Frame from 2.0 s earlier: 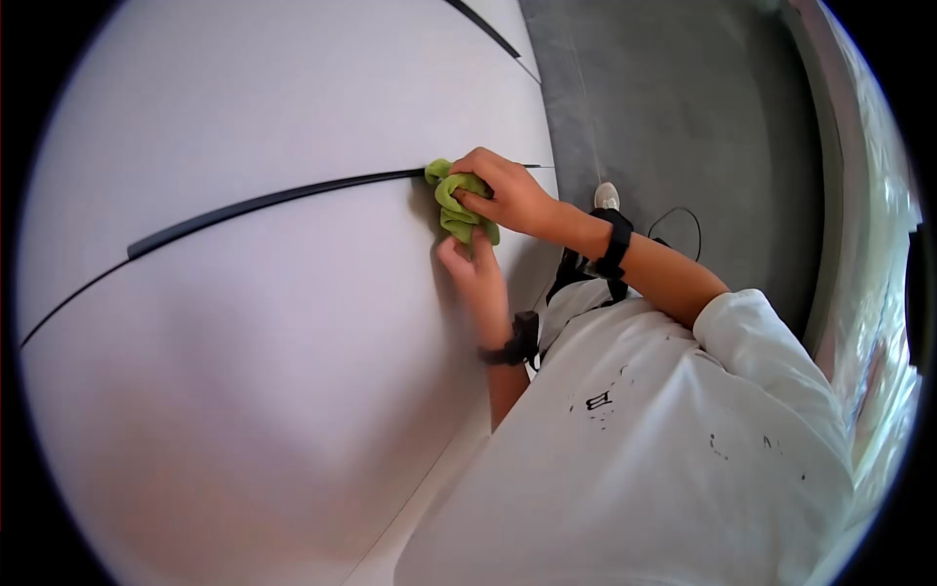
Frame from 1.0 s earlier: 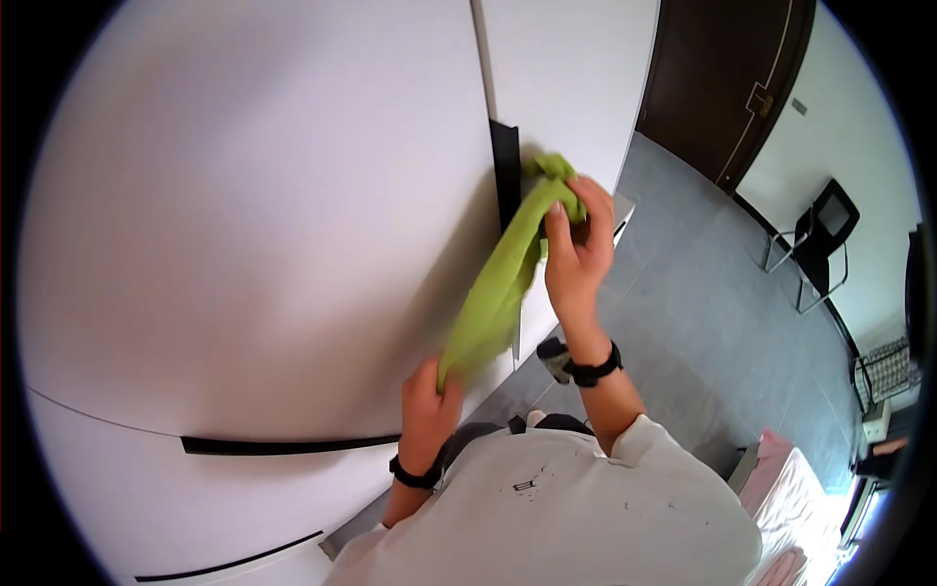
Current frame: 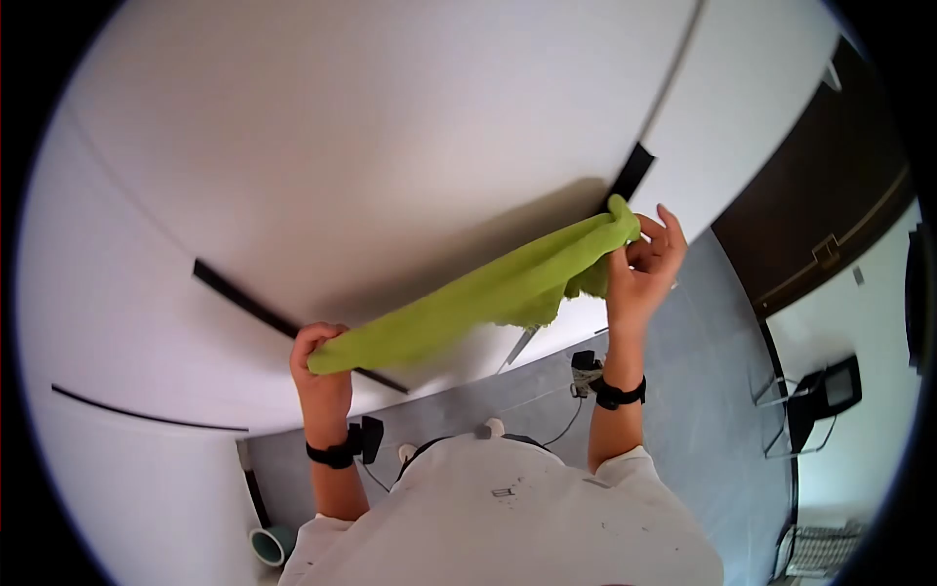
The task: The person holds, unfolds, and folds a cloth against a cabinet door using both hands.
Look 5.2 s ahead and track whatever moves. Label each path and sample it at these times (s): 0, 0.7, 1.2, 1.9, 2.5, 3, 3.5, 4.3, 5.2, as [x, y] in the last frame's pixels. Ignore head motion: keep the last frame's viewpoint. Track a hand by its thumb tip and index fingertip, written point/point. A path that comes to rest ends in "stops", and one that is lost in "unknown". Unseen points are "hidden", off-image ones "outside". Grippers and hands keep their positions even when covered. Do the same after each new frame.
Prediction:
green cloth: [480, 296] [319, 344] [350, 360] [327, 405] [332, 389] [524, 317] [491, 306] [290, 348] [203, 365]
left hand: [343, 342]/[334, 331] [242, 378]/[240, 378] [266, 384]/[266, 382] [274, 429]/[254, 401] [233, 440]/[233, 423] [355, 375]/[355, 352] [343, 382]/[334, 353] [190, 324]/[175, 311] [186, 450]/[159, 431]
right hand: [615, 235]/[643, 218] [449, 243]/[454, 224] [444, 285]/[444, 262] [396, 344]/[389, 307] [441, 333]/[435, 313] [657, 216]/[693, 191] [656, 180]/[665, 169] [339, 208]/[331, 168] [221, 249]/[198, 226]

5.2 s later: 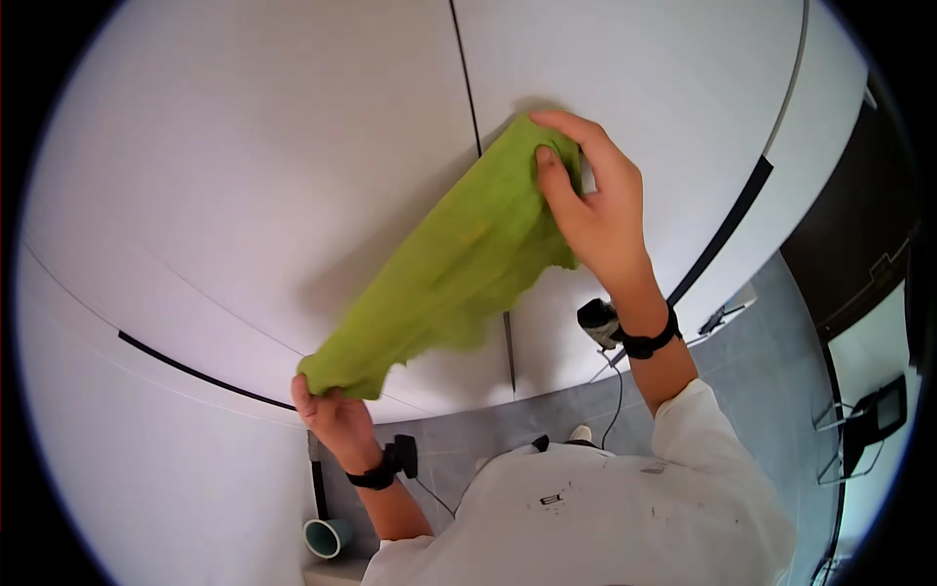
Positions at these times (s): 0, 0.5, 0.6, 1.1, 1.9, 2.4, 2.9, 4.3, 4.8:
green cloth: [451, 267] [419, 289] [422, 299] [415, 273] [443, 240] [435, 253] [422, 264] [358, 277] [368, 317]
left hand: [336, 390]/[309, 363] [316, 364]/[302, 343] [309, 342]/[298, 324] [286, 293]/[292, 280] [285, 288]/[286, 266] [276, 292]/[273, 275] [279, 280]/[277, 267] [270, 316]/[250, 297] [287, 344]/[276, 320]
right hand: [547, 152]/[540, 126] [534, 170]/[531, 157] [549, 180]/[549, 165] [576, 181]/[575, 162] [596, 179]/[587, 159] [604, 172]/[605, 160] [610, 169]/[613, 155] [508, 174]/[513, 158] [488, 217]/[483, 207]

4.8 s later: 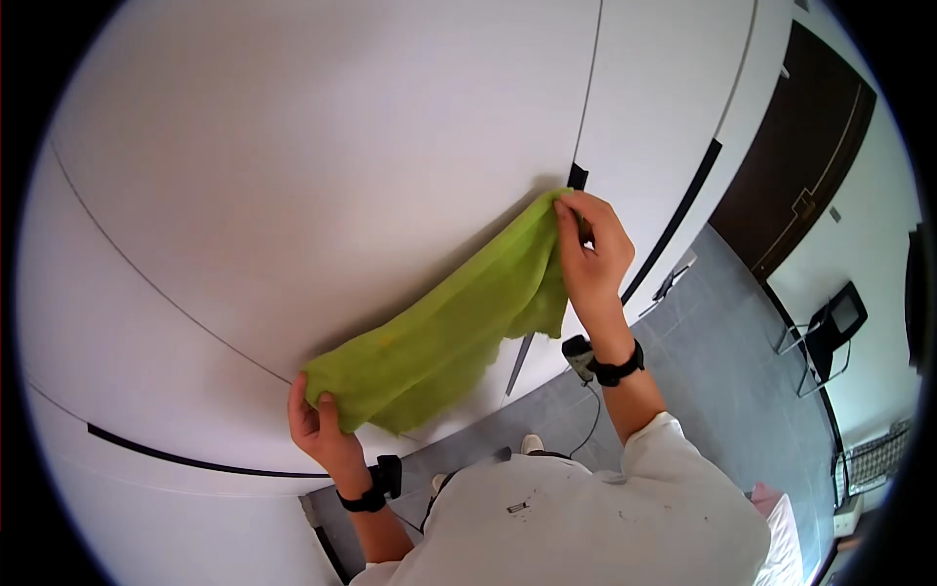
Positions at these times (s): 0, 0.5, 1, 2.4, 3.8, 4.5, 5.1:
green cloth: [454, 331] [466, 315] [462, 291] [455, 302] [457, 291] [500, 251] [539, 329]
left hand: [326, 396]/[303, 372] [362, 409]/[345, 380] [330, 389]/[301, 360] [374, 384]/[303, 343] [343, 378]/[291, 344] [349, 380]/[295, 340] [406, 391]/[378, 367]
right hand: [566, 210]/[568, 201] [567, 222]/[566, 178] [582, 221]/[583, 169] [542, 254]/[552, 188] [564, 233]/[577, 167] [589, 183]/[593, 104] [592, 214]/[604, 205]

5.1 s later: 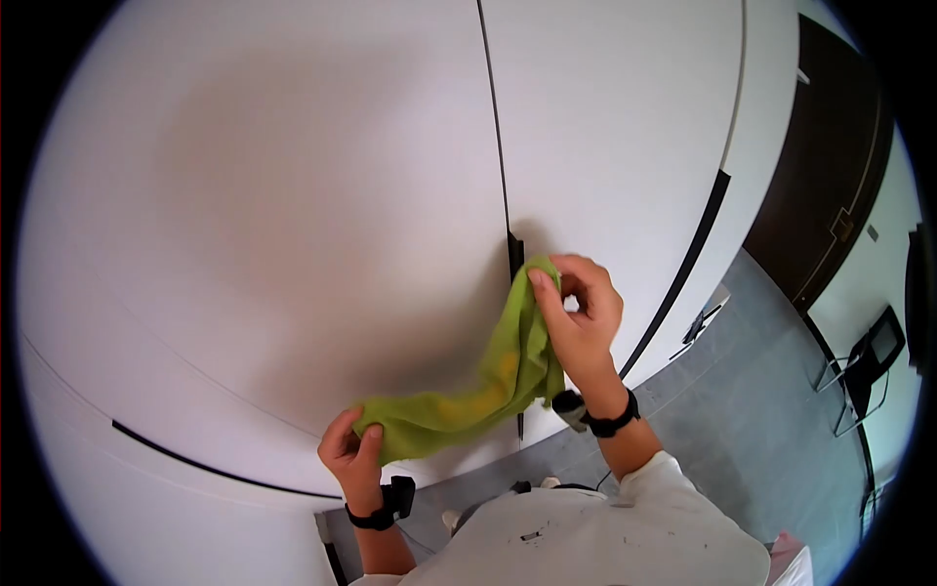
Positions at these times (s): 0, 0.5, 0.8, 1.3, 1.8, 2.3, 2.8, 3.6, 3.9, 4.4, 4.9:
green cloth: [483, 388] [449, 353] [461, 363] [469, 359] [468, 372] [469, 376] [459, 356] [407, 346] [377, 374] [305, 425] [435, 400]
left hand: [372, 428]/[350, 405] [307, 441]/[276, 424] [358, 462]/[333, 455] [373, 462]/[357, 447] [372, 476]/[363, 464] [378, 469]/[377, 451] [349, 457]/[329, 426] [353, 444]/[341, 409] [360, 469]/[341, 435] [304, 467]/[301, 449] [363, 444]/[368, 418]
right hand: [538, 276]/[548, 267] [526, 246]/[532, 229] [527, 244]/[533, 226] [518, 248]/[521, 239] [521, 246]/[526, 240] [515, 250]/[522, 245] [518, 212]/[525, 202] [506, 98]/[518, 87] [388, 116]/[423, 88] [293, 363]/[283, 365] [522, 252]/[531, 247]

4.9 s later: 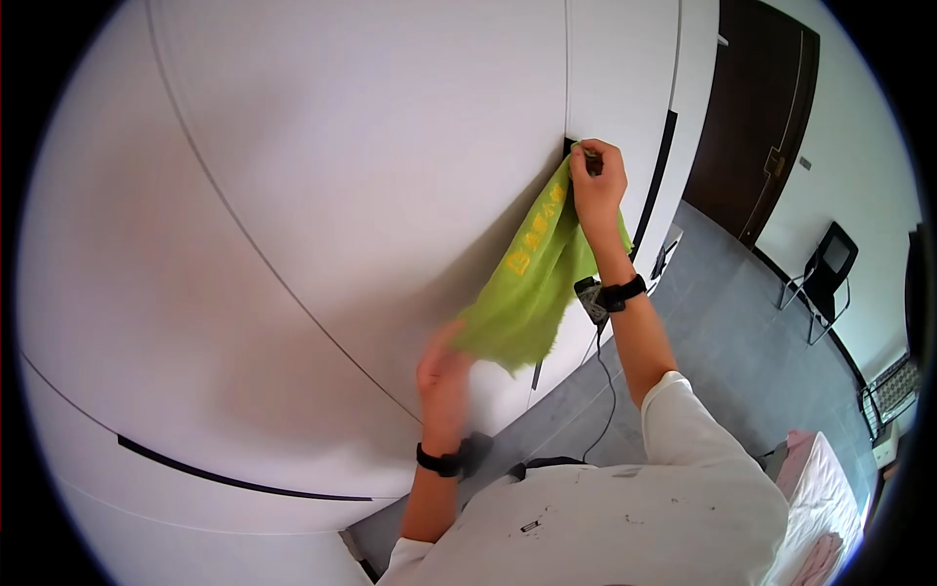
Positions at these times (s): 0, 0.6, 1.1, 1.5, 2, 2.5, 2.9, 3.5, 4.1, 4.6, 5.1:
green cloth: [534, 278] [537, 258] [522, 295] [415, 391] [342, 483] [389, 453] [536, 301] [548, 249] [547, 260] [543, 295] [434, 382]
left hand: [461, 356]/[461, 325] [465, 356]/[461, 326] [454, 384]/[456, 360] [387, 457]/[390, 444] [322, 497]/[316, 491] [361, 482]/[364, 471] [472, 391]/[486, 378] [470, 375]/[467, 357] [440, 372]/[448, 344] [488, 418]/[489, 393] [411, 466]/[417, 456]
right hand: [578, 149]/[584, 145] [575, 147]/[578, 147] [555, 152]/[562, 151] [413, 292]/[415, 285] [343, 453]/[338, 450] [409, 407]/[405, 404] [585, 186]/[589, 184] [594, 146]/[602, 140] [589, 155]/[596, 152] [579, 162]/[592, 161] [449, 279]/[460, 275]

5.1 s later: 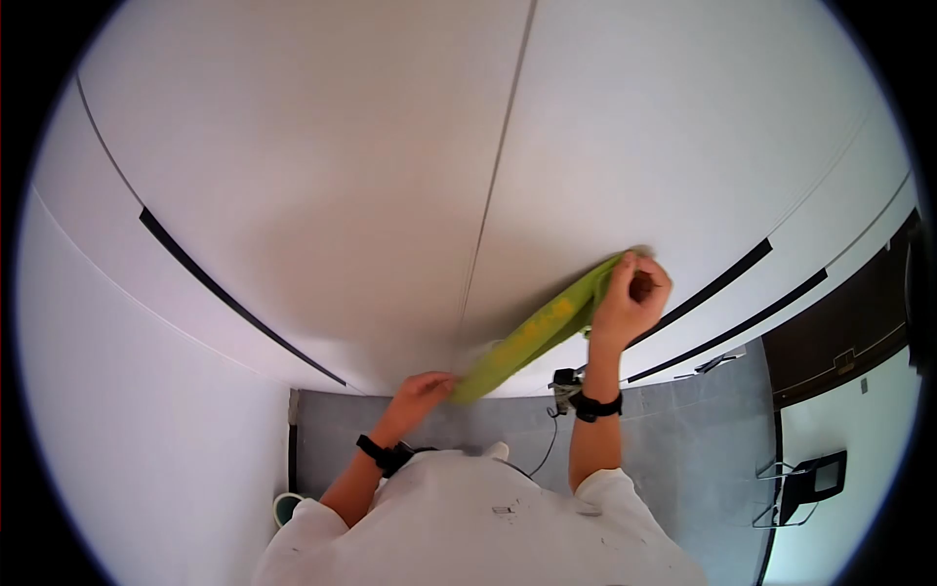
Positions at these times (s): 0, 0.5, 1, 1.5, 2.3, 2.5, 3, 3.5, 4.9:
green cloth: [539, 330] [399, 354] [253, 319] [322, 325] [547, 311] [553, 308] [527, 328] [489, 331] [481, 325]
left hand: [446, 386]/[456, 379] [351, 379]/[346, 360] [218, 286]/[177, 260] [213, 300]/[185, 273] [430, 340]/[438, 324] [444, 354]/[452, 339] [446, 367]/[447, 361] [418, 348]/[419, 348] [387, 321]/[389, 316]
right hand: [625, 258]/[635, 262] [448, 317]/[451, 317] [368, 338]/[366, 331] [425, 311]/[431, 304] [654, 236]/[662, 244] [639, 236]/[649, 244] [607, 257]/[618, 261] [581, 258]/[594, 266] [566, 292]/[576, 292]

